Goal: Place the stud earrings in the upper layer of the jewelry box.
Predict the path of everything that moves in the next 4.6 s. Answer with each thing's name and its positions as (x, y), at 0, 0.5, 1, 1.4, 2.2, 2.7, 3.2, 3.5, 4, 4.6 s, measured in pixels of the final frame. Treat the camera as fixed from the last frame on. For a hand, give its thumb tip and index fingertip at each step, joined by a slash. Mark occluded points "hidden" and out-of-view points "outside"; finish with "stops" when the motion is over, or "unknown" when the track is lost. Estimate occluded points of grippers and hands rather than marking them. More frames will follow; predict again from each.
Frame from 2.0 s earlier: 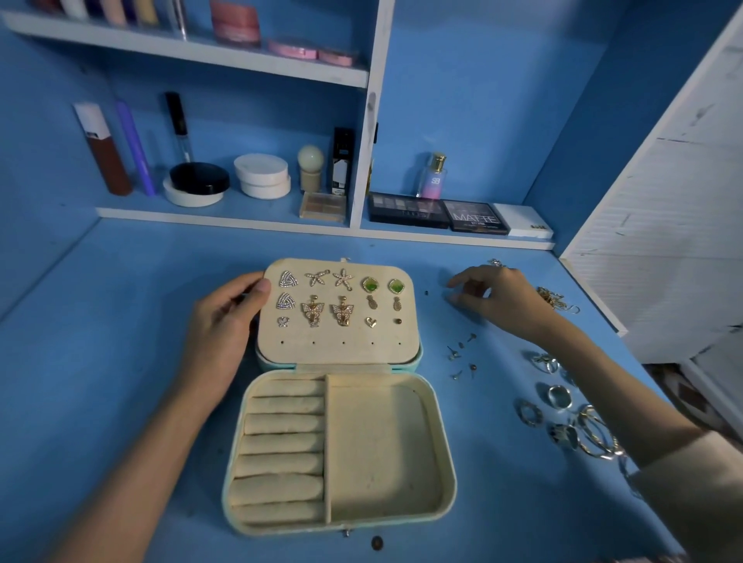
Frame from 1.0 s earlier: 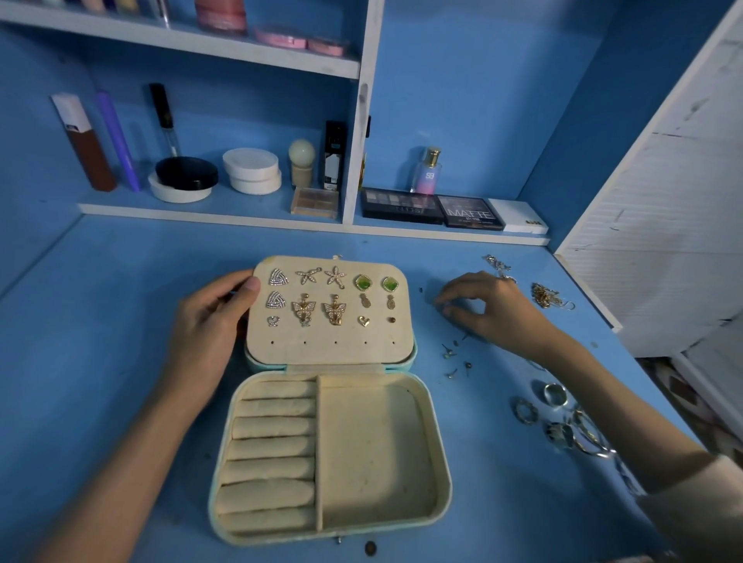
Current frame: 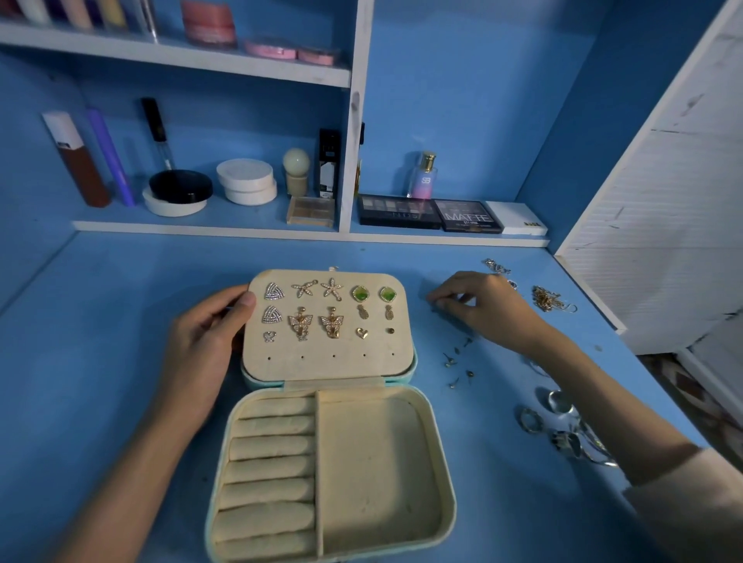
small silver stud earring: (449, 360) (449, 360) (449, 360) (449, 360) (449, 360) (448, 357) (447, 355) (446, 353) (453, 351) (457, 336)
right hand: (444, 302)/(430, 301) (480, 309)/(457, 314) (486, 325)/(468, 322) (481, 341)/(466, 331) (513, 348)/(486, 355) (463, 362)/(452, 364) (456, 362)/(453, 359) (457, 357)/(451, 358) (465, 353)/(463, 356) (465, 338)/(464, 343)

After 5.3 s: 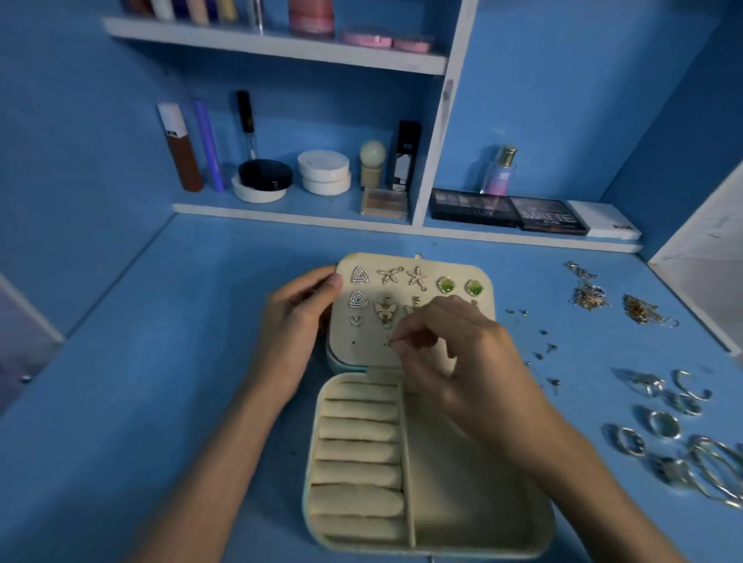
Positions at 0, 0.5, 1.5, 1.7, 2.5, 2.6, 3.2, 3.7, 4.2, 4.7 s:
jewelry box's cream hinged earring panel: (409, 309) (409, 309) (409, 309) (409, 309) (413, 313) (414, 311) (433, 353) (431, 402) stops
small silver stud earring: (391, 342) (356, 349) (350, 344) (350, 344) hidden hidden hidden hidden hidden hidden
tiny earring back: (544, 331) (544, 331) (544, 331) (544, 331) hidden hidden hidden hidden (518, 319) (519, 328)
left hand: (339, 275)/(348, 263) (341, 274)/(350, 263) (338, 275)/(347, 264) (337, 276)/(348, 265) (367, 351)/(355, 278) (364, 347)/(355, 279) (369, 370)/(340, 335) (337, 380)/(340, 367) stops
right hand: (401, 339)/(394, 341) (363, 346)/(361, 347) (562, 370)/(547, 366) (566, 377)/(549, 372) (577, 336)/(557, 334) (581, 334)/(560, 330) (553, 311)/(538, 311) (524, 320)/(520, 314) (522, 322)/(520, 320) (525, 335)/(522, 331)

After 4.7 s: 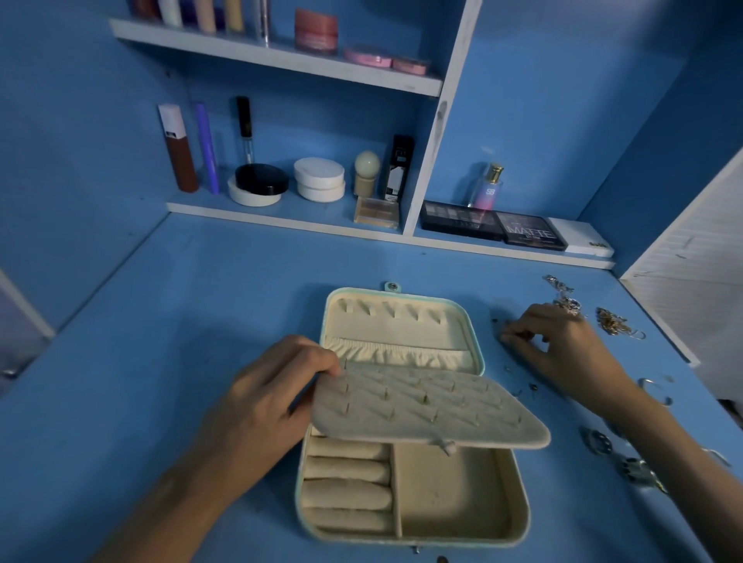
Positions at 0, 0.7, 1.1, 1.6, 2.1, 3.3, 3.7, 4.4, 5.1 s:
tiny earring back: (502, 335) (385, 328) (345, 352) (342, 358) (341, 360) hidden hidden hidden hidden
left hand: (328, 380)/(335, 367) (332, 383)/(331, 363) (332, 381)/(331, 361) (333, 380)/(330, 355) (333, 383)/(330, 352) (334, 382)/(327, 338) (333, 383)/(325, 336) (334, 386)/(327, 339) (333, 388)/(330, 344)
right hand: (507, 343)/(504, 339) (386, 320)/(382, 331) (344, 344)/(341, 357) (339, 351)/(339, 364) (340, 354)/(335, 363) (362, 334)/(344, 338) (414, 344)/(360, 366) (349, 342)/(331, 335) (416, 304)/(418, 305)

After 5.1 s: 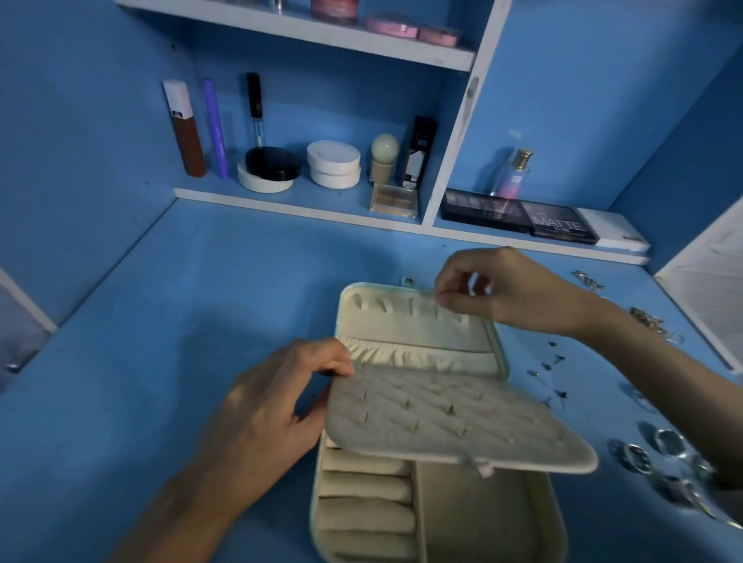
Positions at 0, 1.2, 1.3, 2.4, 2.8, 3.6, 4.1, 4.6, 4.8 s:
left hand: (351, 396)/(349, 349) (358, 405)/(353, 350) (364, 407)/(353, 348) (362, 393)/(360, 342) (359, 398)/(356, 347) (364, 388)/(350, 346) (354, 380)/(351, 351) (355, 392)/(355, 355) (354, 392)/(354, 355)
right hand: (439, 302)/(441, 303) (461, 359)/(448, 347) (453, 370)/(448, 359) (359, 357)/(368, 360) (382, 356)/(407, 366) (368, 344)/(390, 362) (362, 331)/(363, 336) (424, 338)/(396, 309) (466, 346)/(433, 322)

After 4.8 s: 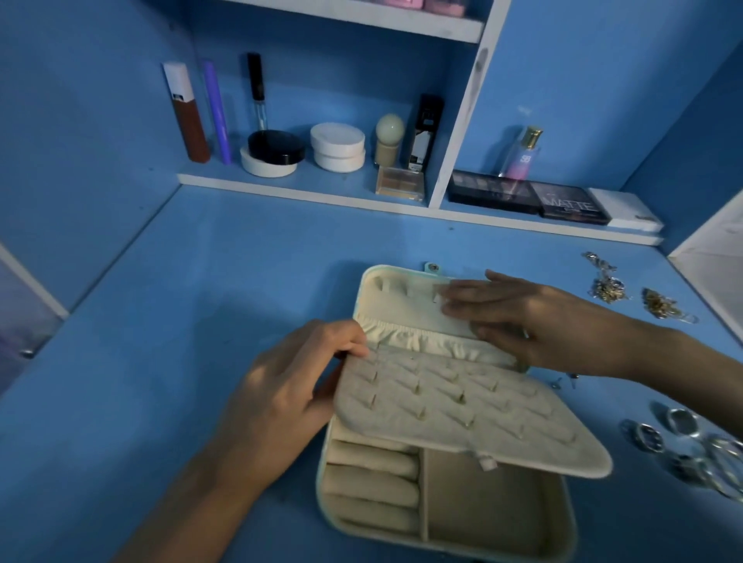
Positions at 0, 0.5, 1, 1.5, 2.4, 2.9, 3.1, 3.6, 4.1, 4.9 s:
jewelry box's cream hinged earring panel: (461, 404) (459, 407) (457, 386) (462, 308) (454, 298) (450, 299) (451, 298) (449, 300) (446, 297) (443, 295)
small silver stud earring: hidden hidden hidden hidden hidden hidden hidden (547, 356) (500, 337) (417, 332)
left hand: (363, 373)/(363, 336) (362, 374)/(364, 338) (357, 364)/(366, 338) (383, 338)/(373, 301) (382, 334)/(374, 295) (390, 337)/(378, 292) (389, 336)/(382, 291) (389, 334)/(376, 293) (387, 333)/(378, 294) (373, 326)/(379, 296)
right hand: (475, 328)/(442, 305) (501, 314)/(499, 306) (503, 328)/(491, 322) (562, 441)/(517, 444) (470, 472)/(450, 422) (576, 358)/(565, 355) (561, 358)/(559, 358) (545, 353)/(548, 355) (504, 341)/(501, 332) (424, 339)/(416, 331)

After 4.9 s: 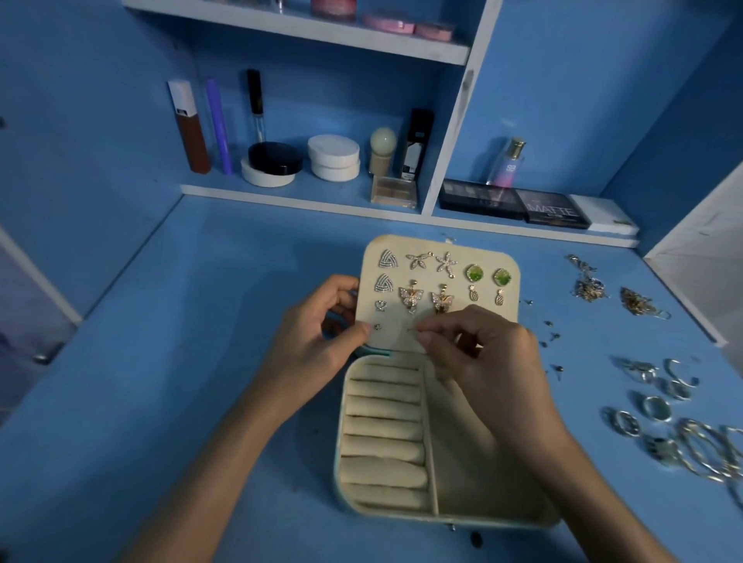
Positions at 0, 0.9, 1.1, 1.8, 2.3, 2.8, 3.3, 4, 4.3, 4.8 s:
jewelry box's cream hinged earring panel: (438, 296) (438, 295) (437, 296) (437, 295) (437, 296) (439, 300) (443, 299) (441, 298) (451, 308) (458, 373)
tiny earring back: hidden hidden hidden hidden hidden (529, 302) (530, 304) (532, 300) (518, 299) (486, 296)
left hand: (374, 325)/(379, 298) (370, 327)/(381, 297) (370, 327)/(381, 297) (370, 328)/(380, 298) (370, 329)/(380, 297) (376, 330)/(380, 295) (380, 327)/(390, 296) (408, 334)/(376, 297) (417, 342)/(383, 293) (381, 359)/(391, 318)
right hand: (421, 337)/(414, 330) (418, 340)/(413, 340) (417, 340)/(414, 339) (416, 339)/(413, 344) (455, 322)/(449, 319) (555, 293)/(544, 293) (537, 302)/(531, 301) (532, 301)/(531, 303) (540, 291)/(537, 294) (488, 299)/(484, 299)

